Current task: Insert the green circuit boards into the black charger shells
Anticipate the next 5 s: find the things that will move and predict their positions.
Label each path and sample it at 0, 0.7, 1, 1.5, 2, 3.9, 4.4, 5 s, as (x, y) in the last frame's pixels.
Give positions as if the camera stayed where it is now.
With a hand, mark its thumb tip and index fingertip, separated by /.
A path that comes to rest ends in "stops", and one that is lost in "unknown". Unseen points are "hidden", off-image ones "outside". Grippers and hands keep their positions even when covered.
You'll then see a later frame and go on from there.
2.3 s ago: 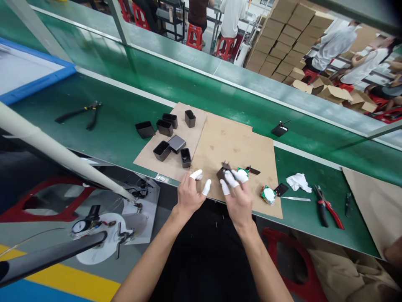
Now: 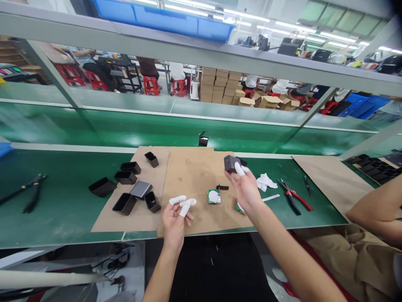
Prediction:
black charger shell with board inside: (232, 164) (219, 140) stops
green circuit board with black plug cap: (241, 206) (241, 206) (241, 206) (241, 206) (241, 206) (226, 194) (214, 221) (227, 246)
left hand: (190, 202)/(183, 198) (179, 200)/(179, 194) (235, 239)/(235, 226) (260, 259)/(257, 246) (233, 248)/(226, 244) (254, 212)/(234, 201) (214, 229)/(211, 219) (228, 248)/(223, 234)
right hand: (236, 161)/(232, 163) (223, 153)/(225, 153) (245, 237)/(238, 232) (279, 257)/(274, 262) (252, 211)/(258, 214) (237, 209)/(247, 187) (240, 235)/(241, 207) (244, 247)/(246, 244)

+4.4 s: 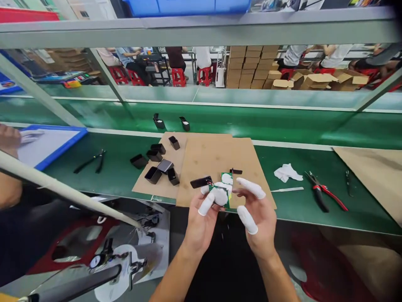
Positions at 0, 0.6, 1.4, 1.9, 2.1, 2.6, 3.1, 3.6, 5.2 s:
green circuit board with black plug cap: (221, 195) (230, 217) (232, 222) (232, 225) (233, 227) (230, 222) (227, 219) (230, 223) hidden
left hand: (214, 195)/(215, 190) (225, 213)/(224, 203) (234, 212)/(234, 209) (247, 233)/(239, 215) (247, 234)/(241, 218) (235, 229)/(237, 219) (231, 227)/(230, 218) (234, 230)/(232, 217) unknown
right hand: (238, 205)/(242, 183) (241, 215)/(242, 213) (239, 212)/(233, 205) (243, 222)/(239, 208) (243, 224)/(241, 219) (242, 220)/(239, 213) (238, 224)/(239, 211) (240, 229)/(237, 217) (253, 202)/(250, 196)

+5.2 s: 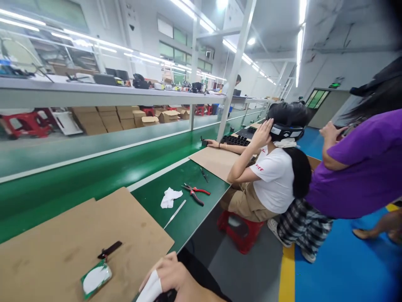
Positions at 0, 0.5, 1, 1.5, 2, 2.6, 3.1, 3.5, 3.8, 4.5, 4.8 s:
right hand: outside/(131, 291) outside outside outside outside outside outside outside outside outside outside

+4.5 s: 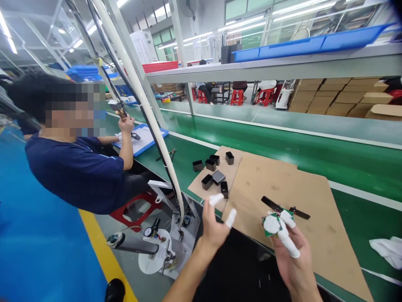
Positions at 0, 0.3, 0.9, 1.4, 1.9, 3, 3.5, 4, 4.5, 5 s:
green circuit board with black plug cap: (272, 224) (285, 232) (352, 280) (326, 283) (314, 275) hidden hidden hidden (304, 239) (303, 253)
black charger shell: (224, 190) (224, 190) (292, 254) (298, 267) (292, 264) hidden hidden (315, 262) (305, 258) (303, 254)
left hand: (233, 214)/(223, 197) (228, 197)/(222, 182) (301, 281)/(298, 233) (309, 295)/(303, 243) (308, 293)/(300, 245) unknown
right hand: (277, 230)/(277, 216) (291, 239)/(292, 224) outside/(363, 259) outside/(344, 270) outside/(330, 261) unknown

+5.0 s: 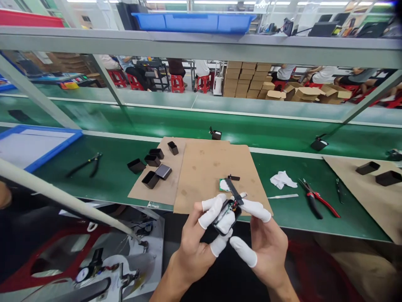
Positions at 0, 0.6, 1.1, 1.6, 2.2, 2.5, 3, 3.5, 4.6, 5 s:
green circuit board with black plug cap: (225, 218) (225, 226) (225, 224) (219, 191) (224, 191) (226, 191) (205, 199) (211, 206) (251, 191) (249, 192)
black charger shell: (229, 217) (224, 223) (226, 224) (217, 207) (223, 208) (225, 209) (215, 203) (215, 208) (246, 196) (248, 196)
left hand: (224, 231)/(221, 203) (225, 235)/(214, 211) (224, 236)/(217, 212) (208, 199)/(215, 196) (209, 208)/(216, 194) (213, 205)/(218, 193) (215, 203)/(202, 202) (209, 210)/(206, 200) (228, 203)/(227, 198) (213, 185)/(213, 184)
right hand: (230, 234)/(241, 208) (228, 241)/(244, 220) (234, 243)/(248, 227) (230, 230)/(233, 212) (225, 228)/(235, 200) (225, 224)/(234, 200) (219, 217)/(225, 192) (215, 221)/(220, 198) (249, 206)/(253, 197) (251, 204)/(250, 195)

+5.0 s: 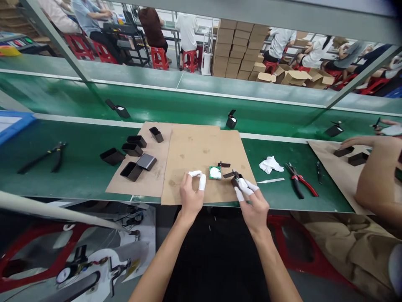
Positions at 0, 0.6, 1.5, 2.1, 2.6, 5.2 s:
green circuit board with black plug cap: (239, 180) (237, 181) (255, 173) (250, 184) (245, 181) (249, 174)
black charger shell: (238, 185) (236, 184) (253, 188) (246, 185) (243, 184) (250, 178)
left hand: (202, 176)/(201, 175) (199, 177)/(200, 178) (201, 177)/(201, 179) (202, 177)/(202, 179) (202, 177)/(202, 177) (199, 174)/(188, 167)
right hand: (240, 192)/(240, 184) (240, 192)/(239, 184) (264, 188)/(254, 180) (248, 192)/(261, 181) (245, 191)/(248, 183) (248, 184)/(249, 174)

